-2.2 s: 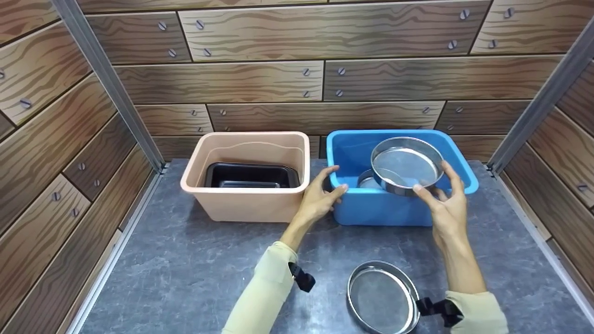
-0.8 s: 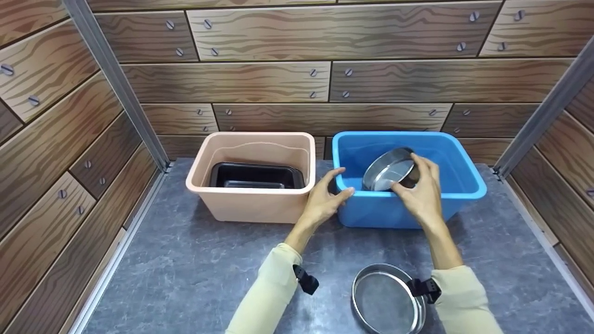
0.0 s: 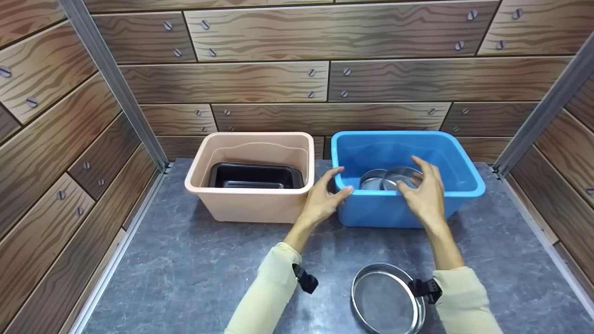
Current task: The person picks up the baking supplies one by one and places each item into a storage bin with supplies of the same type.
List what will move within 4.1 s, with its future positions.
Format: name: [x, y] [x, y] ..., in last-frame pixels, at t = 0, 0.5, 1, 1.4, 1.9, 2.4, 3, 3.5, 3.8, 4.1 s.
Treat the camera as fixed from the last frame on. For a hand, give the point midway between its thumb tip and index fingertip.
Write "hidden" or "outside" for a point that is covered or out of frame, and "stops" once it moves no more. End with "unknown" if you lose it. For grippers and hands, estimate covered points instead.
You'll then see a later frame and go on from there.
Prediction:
right hand: [411, 173] [412, 175] [413, 174] [411, 179] [417, 188] [431, 201] [453, 221] [461, 238] [449, 247] [433, 257]

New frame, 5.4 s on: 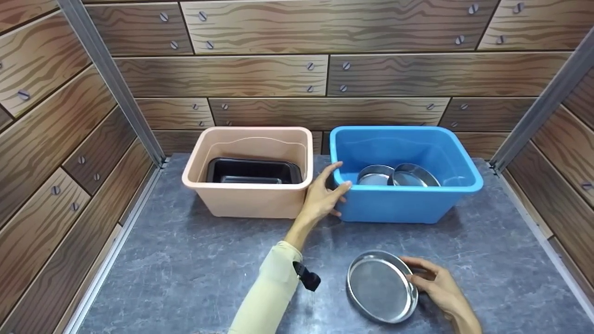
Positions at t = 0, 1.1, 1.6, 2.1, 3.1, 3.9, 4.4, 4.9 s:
round metal sieve: [381, 287] [384, 263] [391, 244] [395, 214] [400, 162] [401, 146] [393, 154] [364, 176]
right hand: [407, 268] [415, 259] [423, 242] [429, 216] [429, 175] [425, 169] [422, 170] [426, 172]

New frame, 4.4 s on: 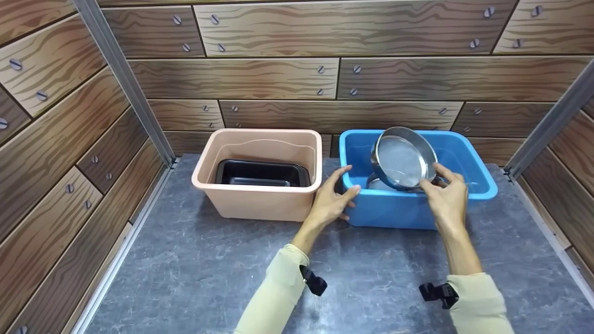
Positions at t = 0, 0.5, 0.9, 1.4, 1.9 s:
round metal sieve: [404, 159] [373, 181] stops
right hand: [433, 176] [438, 178] [435, 176] [432, 184] [425, 187]

